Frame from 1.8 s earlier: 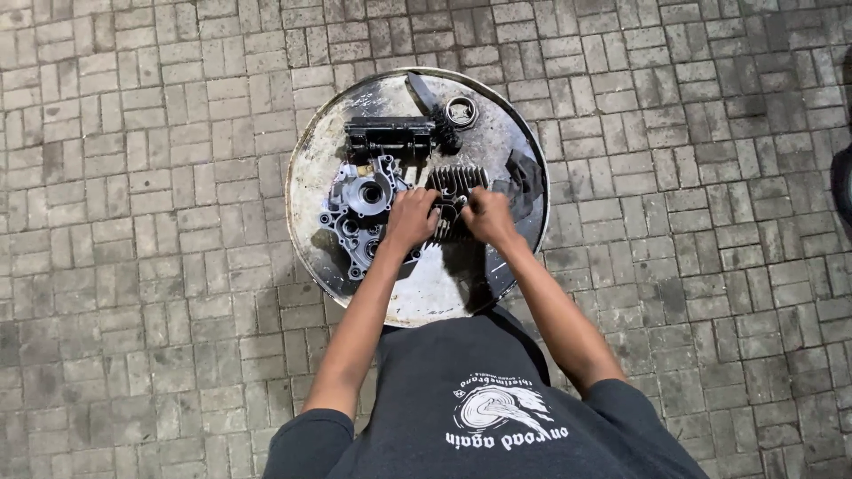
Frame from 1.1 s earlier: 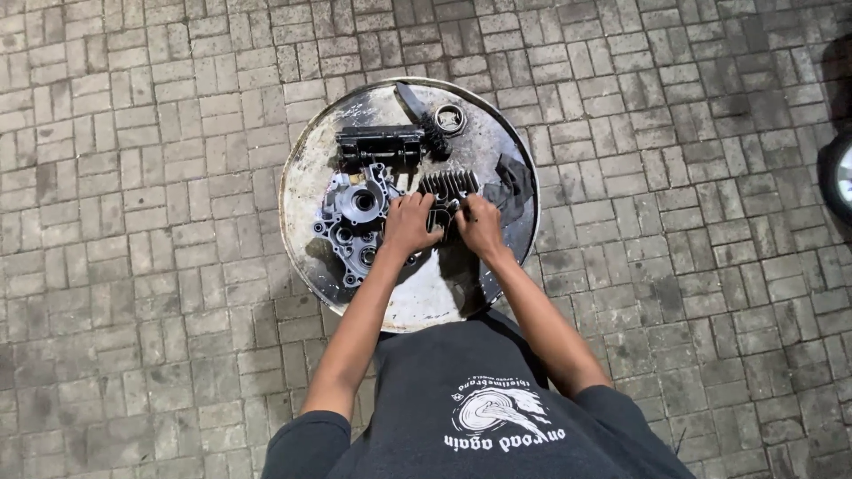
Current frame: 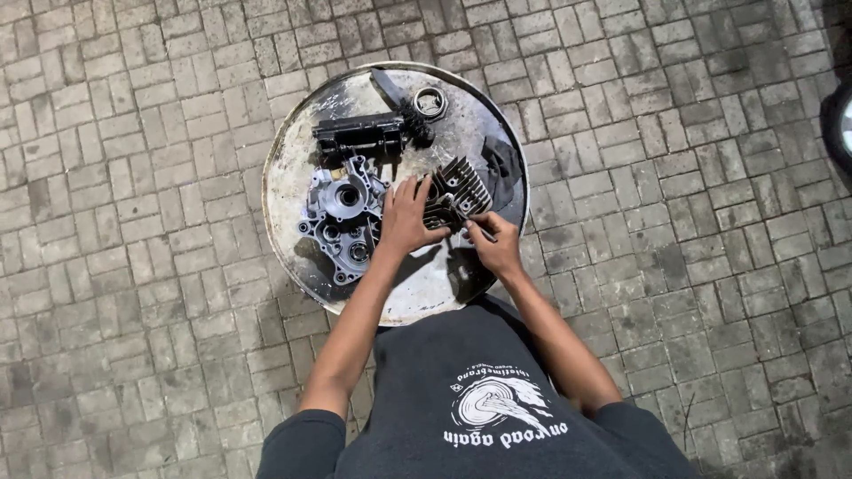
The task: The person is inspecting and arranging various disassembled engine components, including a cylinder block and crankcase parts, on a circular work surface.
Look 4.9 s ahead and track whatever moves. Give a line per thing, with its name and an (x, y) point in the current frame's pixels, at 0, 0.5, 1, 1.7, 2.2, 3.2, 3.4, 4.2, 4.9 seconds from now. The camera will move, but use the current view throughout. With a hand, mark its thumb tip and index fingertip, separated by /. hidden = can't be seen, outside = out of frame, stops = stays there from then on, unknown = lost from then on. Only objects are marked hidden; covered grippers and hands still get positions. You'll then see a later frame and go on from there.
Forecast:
thin metal hand tool: (477, 225) (458, 216) (451, 209) (456, 218) (445, 206) (447, 209) (450, 215) (460, 235) (476, 233)
left hand: (448, 232)/(430, 177) (438, 240)/(425, 176) (434, 236)/(424, 179) (436, 238)/(424, 178) (429, 234)/(423, 179) (433, 237)/(425, 179) (434, 238)/(425, 181) stops
right hand: (469, 221)/(467, 217) (452, 211)/(449, 212) (444, 205)/(444, 205) (449, 218)/(449, 217) (441, 210)/(441, 211) (441, 206)/(440, 205) (441, 213)/(441, 213) (452, 229)/(450, 226) (466, 220)/(464, 221)

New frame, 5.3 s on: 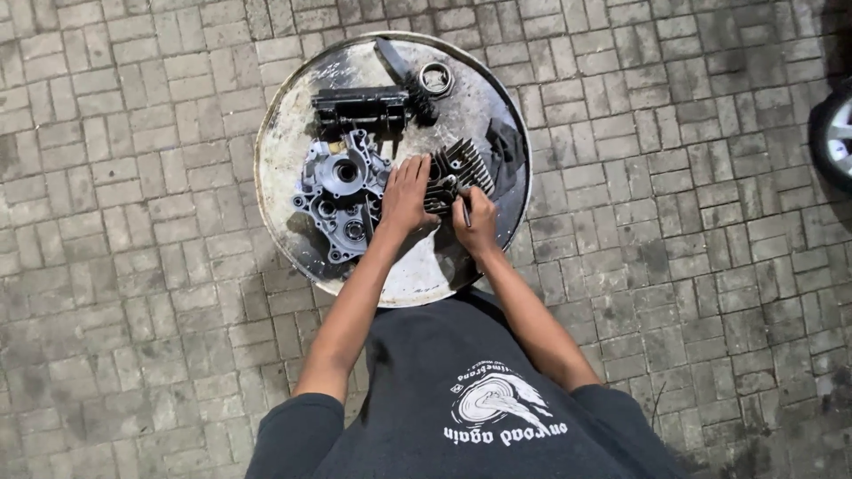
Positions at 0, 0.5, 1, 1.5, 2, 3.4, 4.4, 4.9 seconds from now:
thin metal hand tool: (466, 209) (467, 203) (463, 195) (463, 194) (479, 205) (468, 170) (466, 174) (466, 182)
right hand: (461, 196)/(459, 195) (460, 192)/(460, 193) (466, 186)/(453, 198) (469, 181)/(463, 205) (474, 186)/(470, 213) (470, 162)/(474, 184) (468, 166)/(477, 183) (462, 184)/(468, 199)

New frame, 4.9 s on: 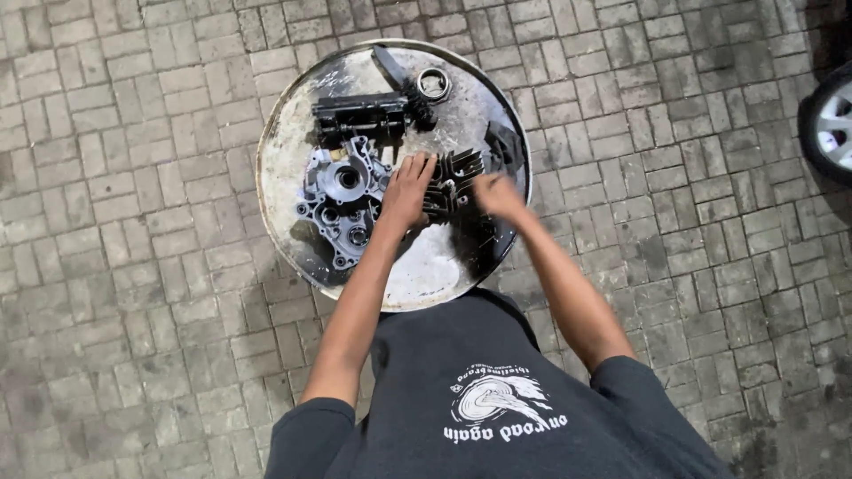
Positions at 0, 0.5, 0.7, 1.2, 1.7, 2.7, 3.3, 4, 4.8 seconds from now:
thin metal hand tool: (467, 185) (453, 189) (454, 194) (467, 197) (491, 188) (446, 229) (440, 215) (438, 206) (440, 203)
left hand: (425, 217)/(435, 155) (424, 219)/(438, 157) (418, 217)/(438, 158) (420, 216)/(428, 169) (477, 223)/(429, 171) (429, 230)/(420, 174) (421, 226)/(419, 177) stops
right hand: (463, 188)/(469, 202) (451, 190)/(455, 197) (457, 202)/(462, 211) (474, 195)/(462, 207) (485, 182)/(471, 181) (437, 230)/(441, 227) (432, 210)/(434, 209) stops

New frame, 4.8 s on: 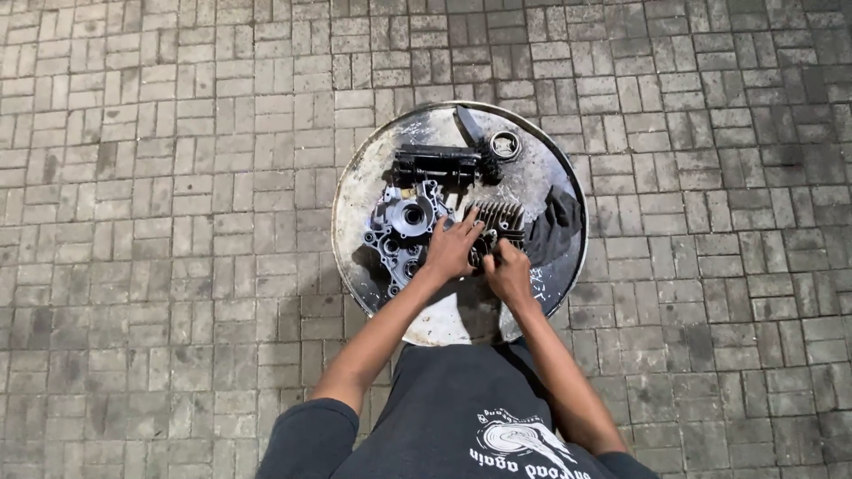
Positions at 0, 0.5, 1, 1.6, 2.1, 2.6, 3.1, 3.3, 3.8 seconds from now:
thin metal hand tool: (497, 253) (505, 272) (501, 260) (502, 279) (508, 270) (501, 257) (492, 247) (492, 257) (495, 256)
right hand: (489, 256)/(495, 256) (498, 263)/(498, 262) (494, 256)/(499, 256) (492, 277)/(499, 278) (500, 272)/(503, 273) (496, 257)/(499, 257) (487, 246)/(491, 248) (485, 260)/(492, 266) (490, 257)/(492, 266)

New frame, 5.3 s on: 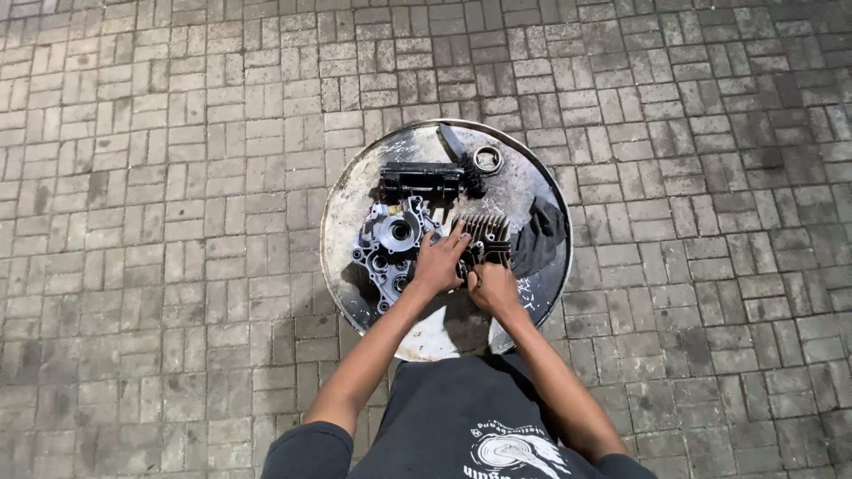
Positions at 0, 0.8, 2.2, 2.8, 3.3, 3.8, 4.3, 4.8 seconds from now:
right hand: (472, 275)/(476, 282) (477, 280)/(482, 286) (477, 256)/(477, 266) (478, 278)/(479, 283) (478, 257)/(479, 266) (478, 258)/(476, 268) (477, 273)/(481, 283) (487, 273)/(487, 283)

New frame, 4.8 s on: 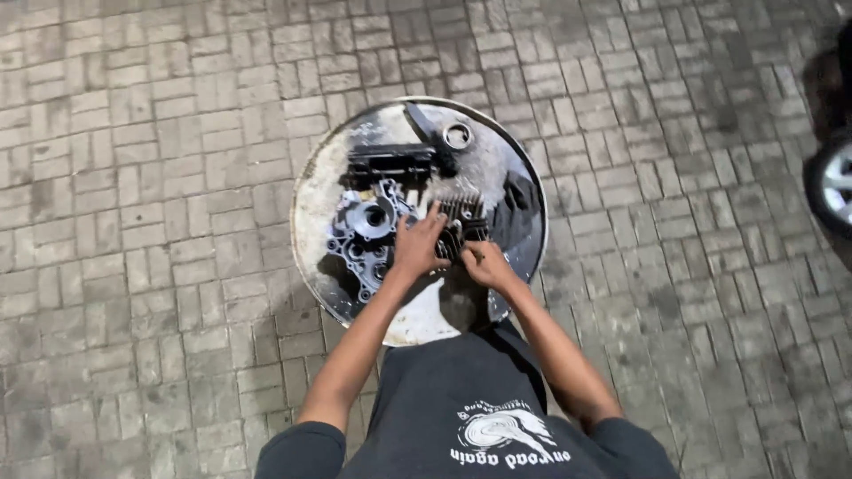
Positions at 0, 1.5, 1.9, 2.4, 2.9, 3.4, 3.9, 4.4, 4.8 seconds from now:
thin metal hand tool: (467, 247) (465, 255) (498, 259) (489, 245) (473, 253) (487, 250) (495, 248) (486, 250) (495, 250)
right hand: (466, 250)/(467, 260) (458, 245)/(459, 261) (494, 246)/(488, 267) (484, 242)/(483, 253) (465, 252)/(465, 262) (479, 241)/(475, 253) (487, 239)/(485, 250) (475, 250)/(479, 261) (488, 237)/(487, 255)

